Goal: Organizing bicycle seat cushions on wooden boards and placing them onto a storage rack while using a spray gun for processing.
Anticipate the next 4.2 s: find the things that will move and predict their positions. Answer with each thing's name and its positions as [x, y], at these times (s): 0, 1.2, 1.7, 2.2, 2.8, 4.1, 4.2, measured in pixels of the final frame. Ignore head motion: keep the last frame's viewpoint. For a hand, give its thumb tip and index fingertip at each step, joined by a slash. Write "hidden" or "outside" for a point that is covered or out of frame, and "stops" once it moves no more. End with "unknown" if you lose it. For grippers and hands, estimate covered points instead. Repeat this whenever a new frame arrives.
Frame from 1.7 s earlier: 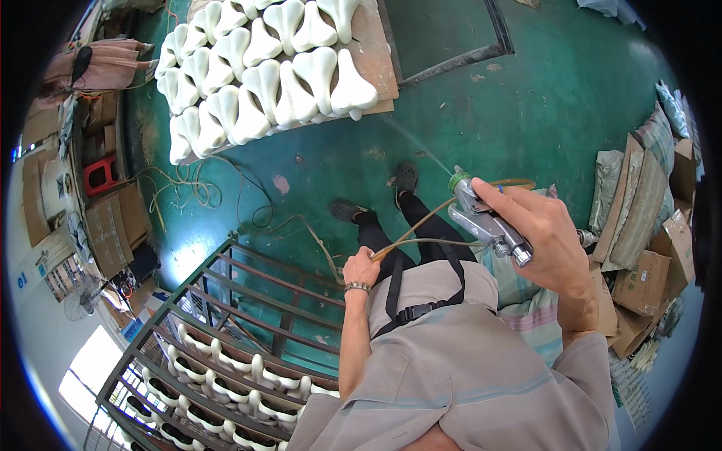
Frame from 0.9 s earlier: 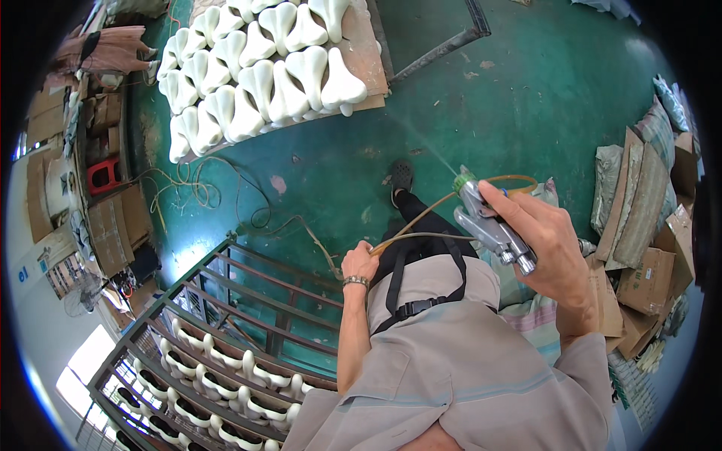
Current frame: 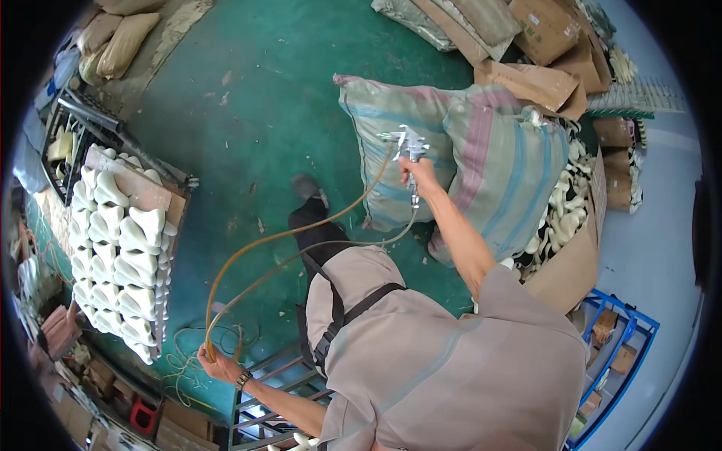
pair of amber and gray hoses: [243, 265] [261, 179] [264, 157] [173, 176] stops
left hand: [209, 343]/[208, 344] [266, 235]/[234, 218] [249, 330]/[242, 330] [175, 245]/[175, 245] [166, 258]/[166, 258] [177, 268]/[178, 268] [176, 265]/[178, 265]
right hand: [399, 158]/[402, 164] [307, 144]/[309, 142] [252, 149]/[251, 143] [189, 183]/[192, 182] [179, 172]/[182, 172] [185, 182]/[187, 182] [183, 179]/[185, 179]

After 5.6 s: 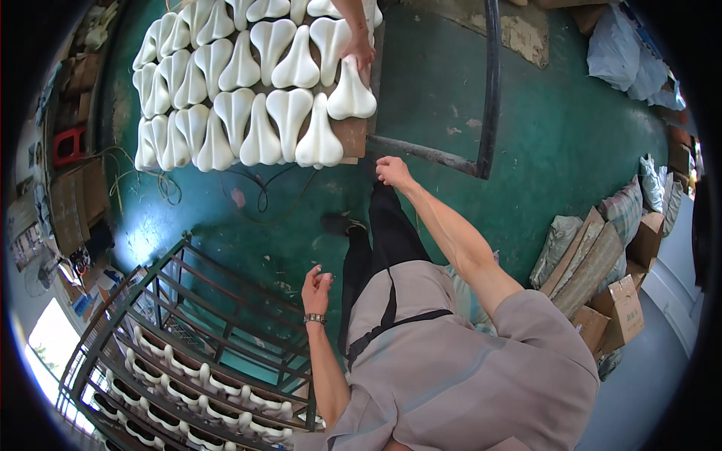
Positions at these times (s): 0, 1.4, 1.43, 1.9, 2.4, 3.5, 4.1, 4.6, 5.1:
wooden board of white bicycle seat cushions: [248, 73] [266, 82] [262, 79] [242, 78] [239, 69] [220, 211] [243, 264] [265, 290] [259, 289]
left hand: [327, 276]/[321, 266] [352, 170]/[346, 168] [352, 168]/[346, 165] [357, 156]/[351, 155] [359, 168]/[352, 169] [382, 309]/[374, 306] [379, 335]/[377, 331] [406, 330]/[405, 329] [378, 328]/[375, 330]
right hand: [379, 170]/[378, 165] [370, 54]/[371, 55] [370, 54]/[371, 54] [376, 40]/[378, 47] [385, 42]/[384, 47] [357, 133]/[346, 125] [360, 222]/[350, 218] [374, 250]/[367, 245] [319, 258]/[315, 253]

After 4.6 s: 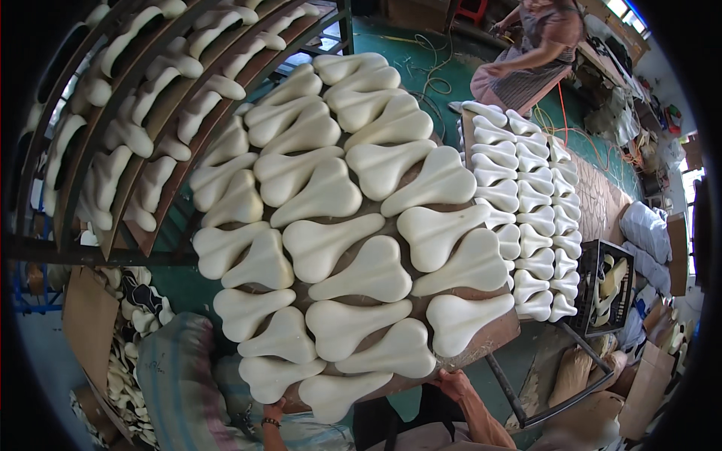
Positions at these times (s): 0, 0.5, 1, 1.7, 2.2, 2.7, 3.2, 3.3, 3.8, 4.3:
pair of amber and gray hoses: [432, 85] [432, 85] [432, 85] [432, 85] [432, 85] [432, 85] [346, 371] [357, 368] [382, 380] [361, 365]
wooden board of white bicycle seat cushions: [338, 220] [317, 200] [287, 169] [277, 146] [278, 147] [288, 154] [304, 139] [301, 152] [288, 216] [292, 224]
left hand: [284, 395]/[277, 389] [265, 353]/[257, 347] [237, 286]/[236, 285] [212, 246]/[217, 245] [214, 252]/[221, 250] [243, 264]/[253, 263] [228, 251]/[246, 258] [229, 249]/[247, 260] [246, 286]/[244, 275] [236, 295]/[238, 285]
right hand: [441, 369]/[436, 358] [405, 305]/[402, 297] [379, 212]/[375, 209] [357, 165]/[353, 166] [354, 164]/[353, 166] [378, 249]/[377, 256] [302, 389]/[293, 391] [295, 390]/[289, 391] [253, 415]/[254, 413] [244, 405]/[244, 404]

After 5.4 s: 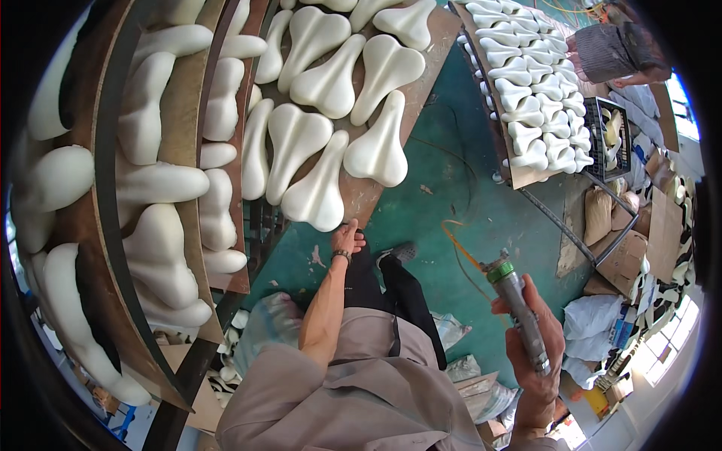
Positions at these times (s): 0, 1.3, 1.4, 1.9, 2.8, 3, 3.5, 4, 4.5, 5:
metal spray gun with green nozzle: [516, 307] [530, 270] [538, 267] [495, 312] [498, 338] [438, 370] [386, 363] hidden hidden hidden
pair of amber and gray hoses: [459, 242] [469, 222] [466, 224] [479, 236] [464, 261] [471, 260] [469, 199] stops
wooden board of white bicycle seat cushions: [333, 96] [330, 96] [329, 98] [334, 97] [340, 91] [351, 100] [348, 102] [323, 83] [329, 82] [326, 90]
left hand: [356, 219]/[358, 231] [357, 220]/[356, 227] [357, 221]/[356, 228] [357, 221]/[356, 228] [330, 207]/[341, 216] [319, 186]/[326, 198] [315, 186]/[316, 195] [334, 222]/[350, 229] [332, 235]/[344, 241] [303, 250]/[313, 255]
right hand: [511, 330]/[526, 277] [519, 292]/[546, 229] [523, 290]/[546, 231] [493, 326]/[505, 275] [479, 341]/[483, 336] [432, 362]/[429, 362] [381, 348]/[377, 349] [464, 196]/[459, 190] [431, 71]/[422, 74] [425, 109]/[415, 111]

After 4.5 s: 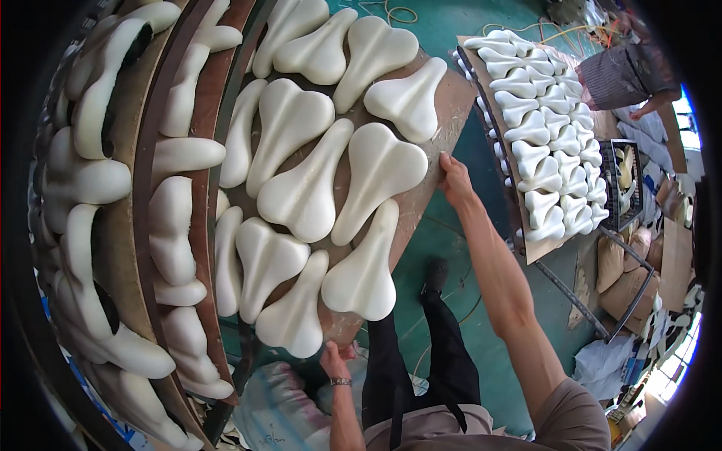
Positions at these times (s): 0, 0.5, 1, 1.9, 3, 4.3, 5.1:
wooden board of white bicycle seat cushions: [322, 169] [318, 176] [304, 187] [288, 207] [252, 251] [224, 247] [191, 157]
left hand: [327, 341]/[341, 344] [297, 350]/[309, 353] [265, 333]/[279, 337] [262, 406]/[272, 392] [204, 397]/[205, 380] [181, 304]/[184, 297] [337, 341]/[325, 327]
right hand: [443, 151]/[432, 154] [434, 200]/[423, 202] [417, 163]/[409, 167] [302, 288]/[295, 288] [304, 309]/[307, 314] [249, 338]/[259, 319] [376, 424]/[370, 423]

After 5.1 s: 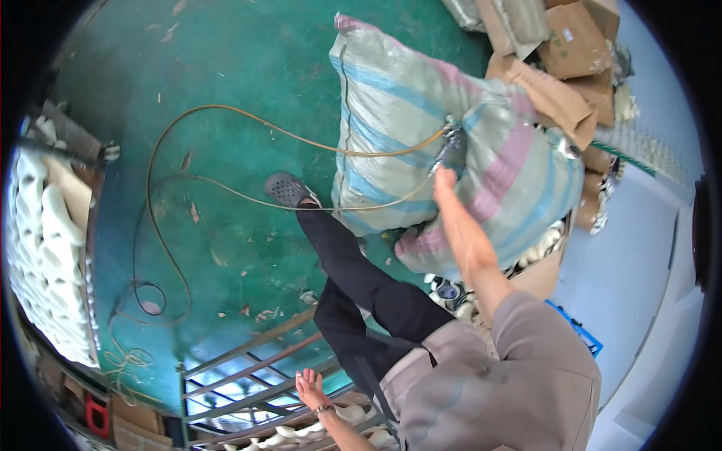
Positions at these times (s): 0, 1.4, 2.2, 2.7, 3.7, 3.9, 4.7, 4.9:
pair of amber and gray hoses: [197, 118] [146, 298] [179, 376] [183, 387] [199, 381] [198, 377] stops
left hand: [299, 377]/[298, 371] [162, 443]/[154, 436] [159, 432]/[165, 431] [157, 434]/[162, 434] [168, 428]/[176, 430] [170, 427]/[177, 429] [166, 424]/[173, 426] [166, 424]/[172, 425]

